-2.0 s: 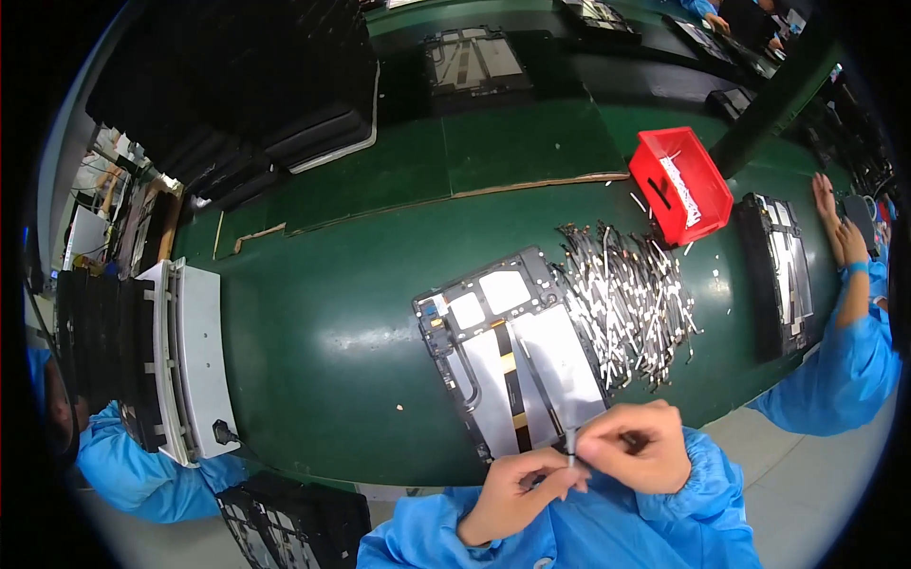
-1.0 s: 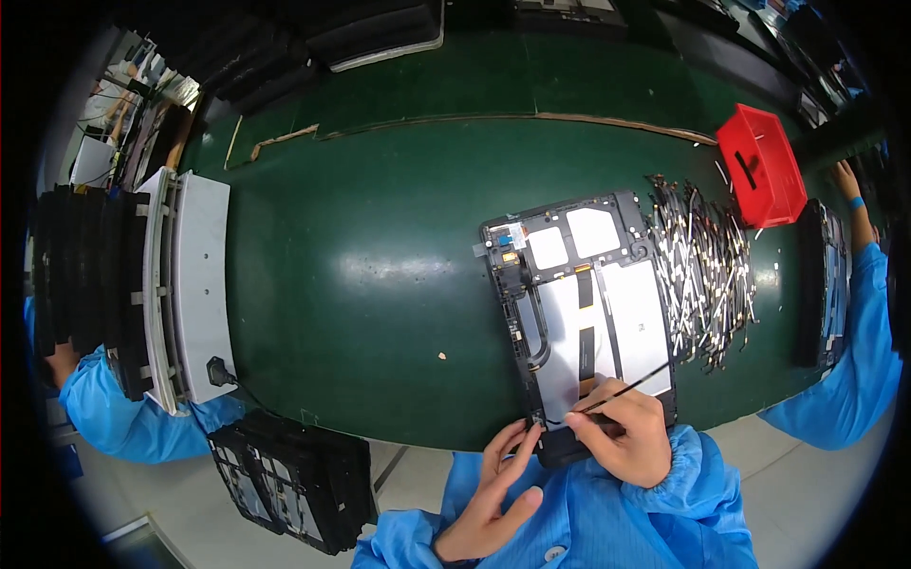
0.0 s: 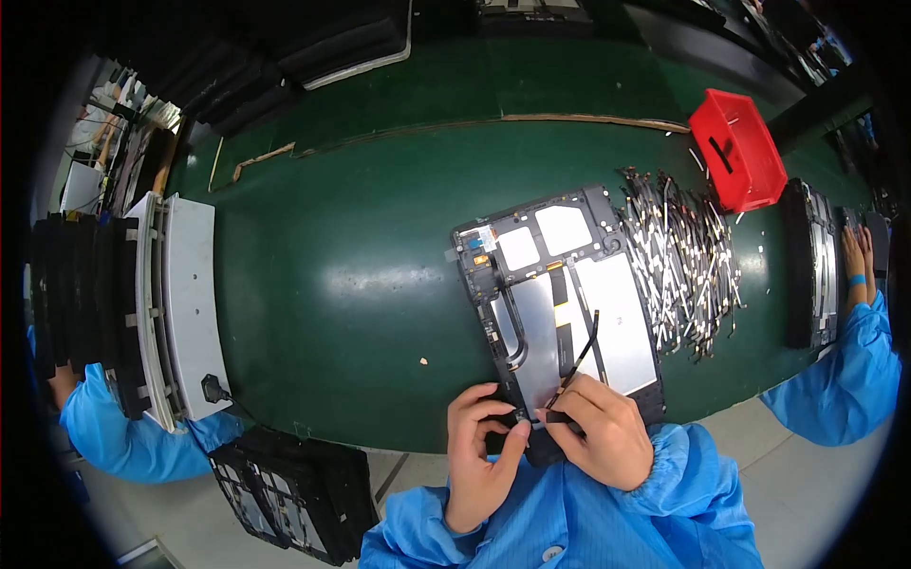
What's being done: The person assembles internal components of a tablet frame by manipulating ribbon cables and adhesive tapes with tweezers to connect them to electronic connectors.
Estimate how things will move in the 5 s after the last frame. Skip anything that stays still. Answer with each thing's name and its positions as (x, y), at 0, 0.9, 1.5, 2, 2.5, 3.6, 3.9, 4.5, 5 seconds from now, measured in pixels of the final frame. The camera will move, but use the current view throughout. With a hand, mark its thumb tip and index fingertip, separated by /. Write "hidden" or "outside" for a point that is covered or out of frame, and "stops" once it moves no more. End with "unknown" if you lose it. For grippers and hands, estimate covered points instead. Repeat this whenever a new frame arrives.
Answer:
thin black ribbon cable: (578, 361) (563, 362) (558, 356) hidden hidden (539, 488) (540, 467) (540, 430) (539, 400)
small black tweezer tool: (561, 417) (553, 423) (555, 421) (551, 435) (547, 450) hidden hidden hidden hidden
left hand: (520, 425)/(505, 405) (516, 426)/(506, 408) (526, 421)/(511, 403) (512, 420)/(500, 399) (517, 451)/(517, 441) (543, 445)/(550, 423) (539, 429)/(539, 430) (539, 396)/(536, 386) (540, 393)/(539, 383)
right hand: (550, 424)/(555, 409) (552, 425)/(550, 418) (549, 424)/(549, 410) (527, 444)/(529, 432) (525, 457)/(530, 439) (570, 466)/(557, 456) (789, 184)/(787, 173) (566, 434)/(563, 417) (570, 436)/(555, 416)

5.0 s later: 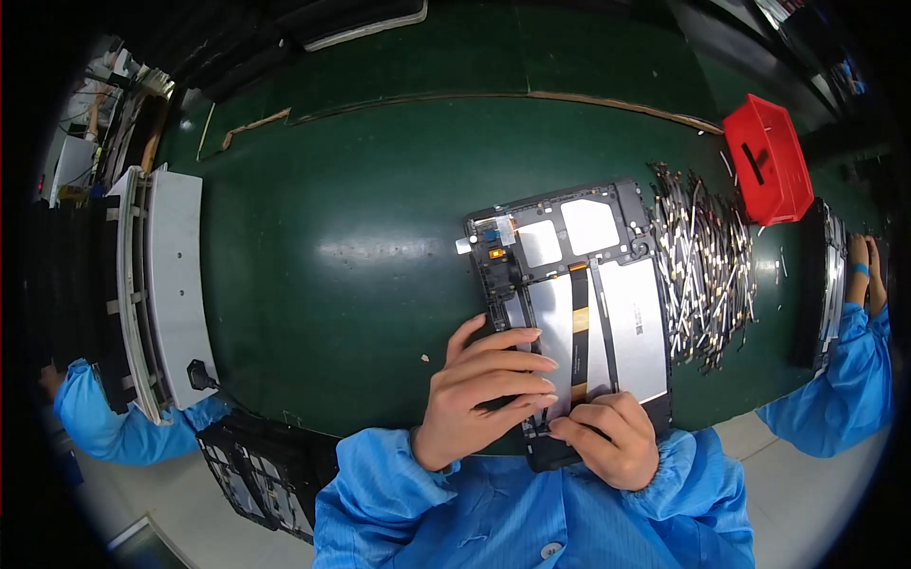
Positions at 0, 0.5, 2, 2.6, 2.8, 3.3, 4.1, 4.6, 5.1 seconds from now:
black tablet frame with silver panels: (576, 313) (576, 313) (576, 313) (576, 313) (576, 313) (576, 313) (576, 313) (562, 318) (594, 23)
thin black ribbon cable: (545, 405) (550, 392) (556, 352) (555, 371) (553, 372) (557, 361) (551, 366) (537, 346) (548, 13)
small black tweezer tool: hidden hidden hidden (639, 330) (612, 337) (593, 336) (595, 333) (673, 378) (719, 54)
left hand: (547, 399)/(547, 390) (559, 371)/(559, 364) (534, 435)/(548, 361) (537, 472)/(542, 421) (538, 458)/(543, 412) (539, 460)/(544, 410) (563, 421)/(551, 341) (535, 365)/(463, 292) (471, 210)/(419, 157)
right hand: (573, 442)/(560, 422) (573, 445)/(557, 428) (546, 480)/(549, 422) (594, 344)/(563, 325) (564, 353)/(563, 339) (577, 334)/(569, 317) (579, 334)/(579, 298) (644, 373)/(664, 328) (675, 28)/(669, 14)

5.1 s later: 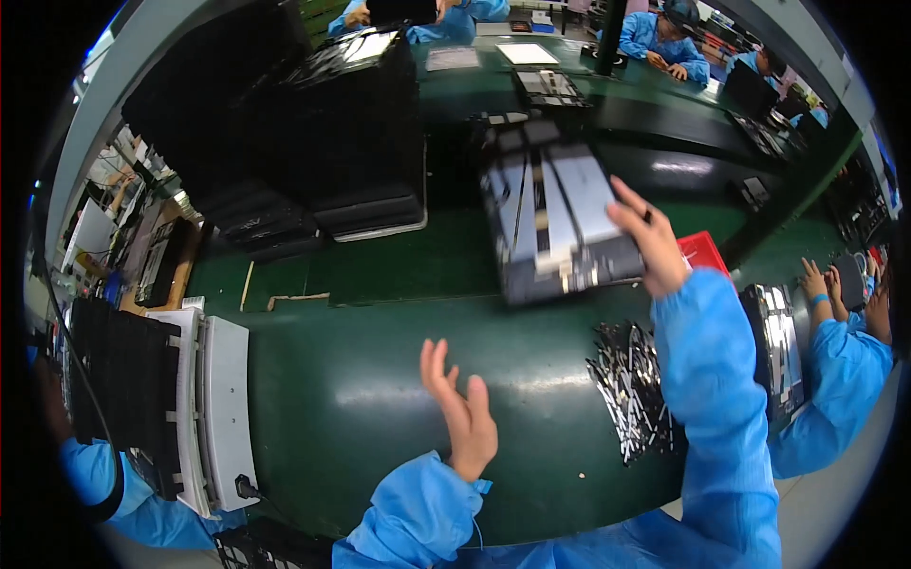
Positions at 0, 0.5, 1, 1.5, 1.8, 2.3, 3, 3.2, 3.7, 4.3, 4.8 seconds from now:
black tablet frame with silver panels: (555, 213) (527, 137) stops
black tablet frame with silver panels: (776, 349) (776, 349) (776, 349) (776, 349) (754, 345) (755, 366) (612, 433) (524, 446) (534, 443) (542, 437) (542, 437)
thin black ribbon cable: (521, 211) (510, 141) hidden hidden hidden hidden (515, 137) (515, 137) (515, 137) (515, 137) hidden
thin black ribbon cable: hidden hidden hidden hidden hidden hidden hidden hidden (631, 414) (659, 398) (671, 511)
small black tweezer tool: (648, 216) hidden hidden hidden hidden hidden hidden hidden hidden (695, 416) (689, 516)
left hand: (476, 379)/(439, 343) (499, 376)/(477, 343) (475, 367)/(477, 347) (666, 442)/(670, 417) (732, 428)/(725, 397) (742, 380)/(726, 356) (562, 540)/(539, 506) (489, 529)/(469, 504) (487, 518)/(464, 479) (541, 543)/(530, 514) (606, 537)/(608, 519)
right hand: (611, 211)/(611, 188) (567, 141)/(575, 131) (579, 157)/(571, 158) (816, 354)/(810, 350) (794, 365)/(788, 364) (784, 399)/(775, 384) (726, 468)/(696, 437) (628, 450)/(604, 425) (633, 423)/(640, 420) (668, 415)/(670, 415) (634, 524)/(645, 516)

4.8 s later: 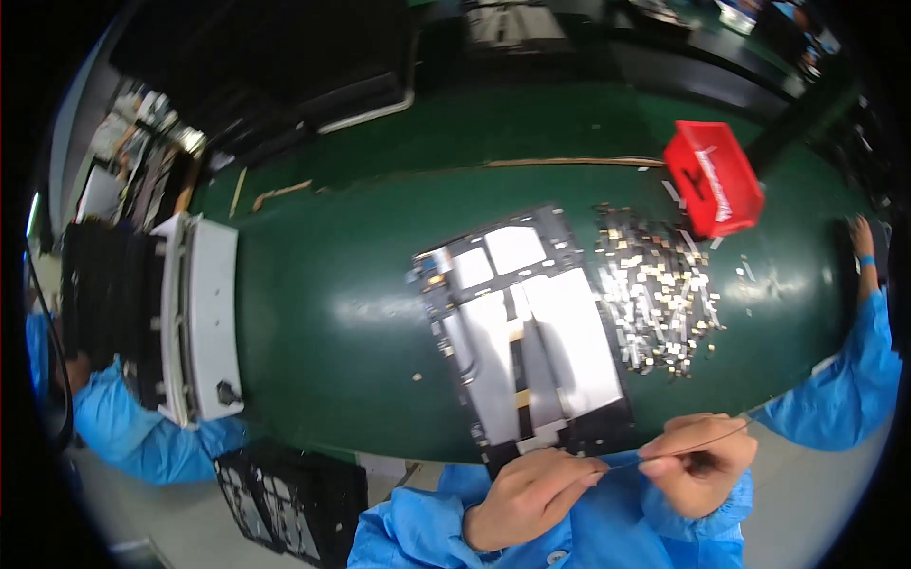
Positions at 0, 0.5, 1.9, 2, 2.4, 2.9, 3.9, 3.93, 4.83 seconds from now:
thin black ribbon cable: (676, 451) (553, 467) (588, 414) (585, 421) (546, 375) (523, 385) (514, 378) (509, 382) (498, 474)
small black tweezer tool: (697, 461) (604, 464) (586, 435) (564, 449) (524, 437) (516, 443) (516, 443) (519, 443) (537, 475)
left hand: (595, 474)/(599, 451) (552, 479)/(555, 468) (456, 489)/(494, 476) (459, 477)/(486, 471) (491, 443)/(476, 434) (483, 441)/(475, 433) (493, 442)/(480, 437) (492, 443)/(480, 437) (489, 480)/(491, 461)
right hand: (626, 461)/(641, 451) (565, 472)/(566, 465) (551, 429)/(550, 423) (536, 442)/(536, 435) (517, 444)/(521, 428) (517, 453)/(513, 435) (519, 449)/(514, 432) (521, 447)/(515, 431) (504, 475)/(486, 451)

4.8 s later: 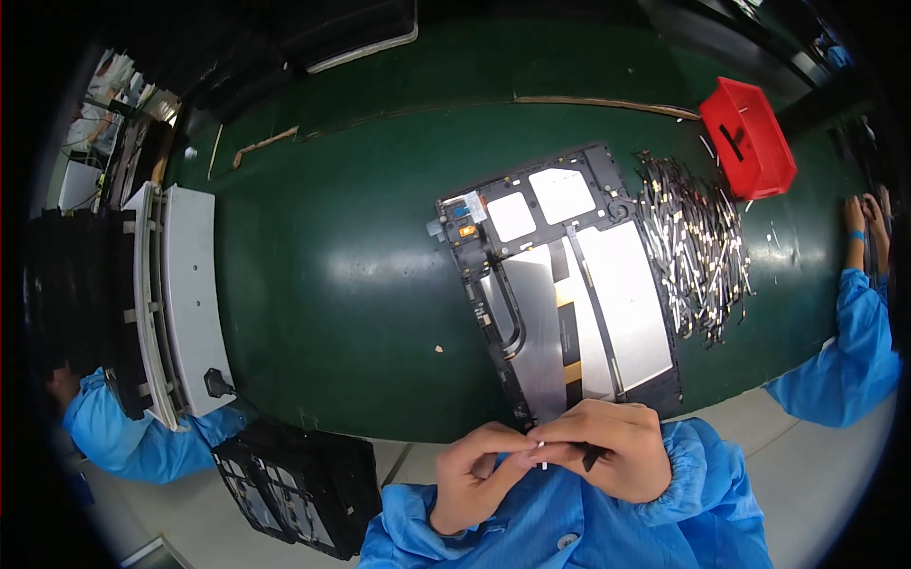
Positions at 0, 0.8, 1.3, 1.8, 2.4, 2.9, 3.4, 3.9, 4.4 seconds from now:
thin black ribbon cable: (542, 455) (505, 452) (494, 413) (500, 397) (549, 375) (549, 377) (552, 324) (549, 326) (552, 314)
left hand: (529, 461)/(531, 440) (537, 408)/(529, 405) (542, 382)/(540, 368) (545, 379)/(542, 368) (551, 352)/(554, 344) (552, 349)/(551, 342) (541, 380)/(533, 318) (545, 411)/(550, 311) (548, 325)/(517, 244)
right hand: (549, 456)/(533, 432) (779, 163)/(783, 142) (570, 431)/(564, 415) (568, 431)/(557, 412) (570, 435)/(553, 421) (572, 436)/(556, 417) (564, 435)/(555, 418) (567, 437)/(562, 416) (553, 484)/(553, 417)

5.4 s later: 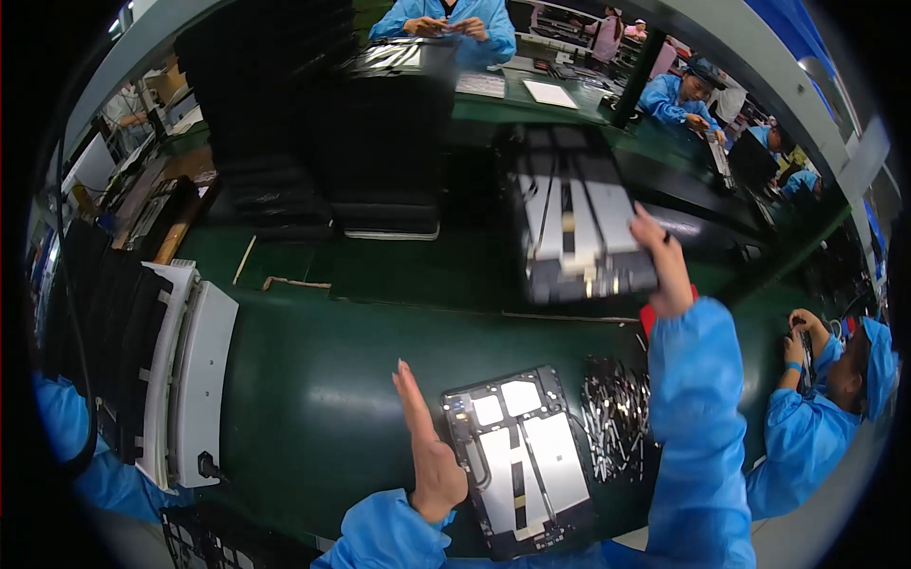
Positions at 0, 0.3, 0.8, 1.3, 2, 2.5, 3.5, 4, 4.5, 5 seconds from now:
black tablet frame with silver panels: (576, 213) (552, 159) (544, 161) (549, 163) (549, 163) hidden hidden hidden hidden hidden
thin black ribbon cable: (545, 216) (534, 158) (526, 160) hidden hidden hidden hidden hidden hidden hidden
thin black ribbon cable: hidden hidden hidden hidden (610, 453) (592, 492) (541, 474) (516, 480) (503, 473) (457, 565)
small black tweezer tool: (666, 238) (657, 237) (639, 237) (619, 237) (632, 460) (622, 502) (519, 521) (510, 526) (506, 526) (507, 540)
right hand: (636, 222)/(632, 208) (598, 163)/(594, 158) (586, 176)/(585, 171) (605, 244)/(600, 226) (618, 461)/(619, 458) (590, 503)/(585, 508) (513, 525)/(516, 513) (508, 532)/(509, 519) (505, 531)/(505, 516) (488, 546)/(489, 533)

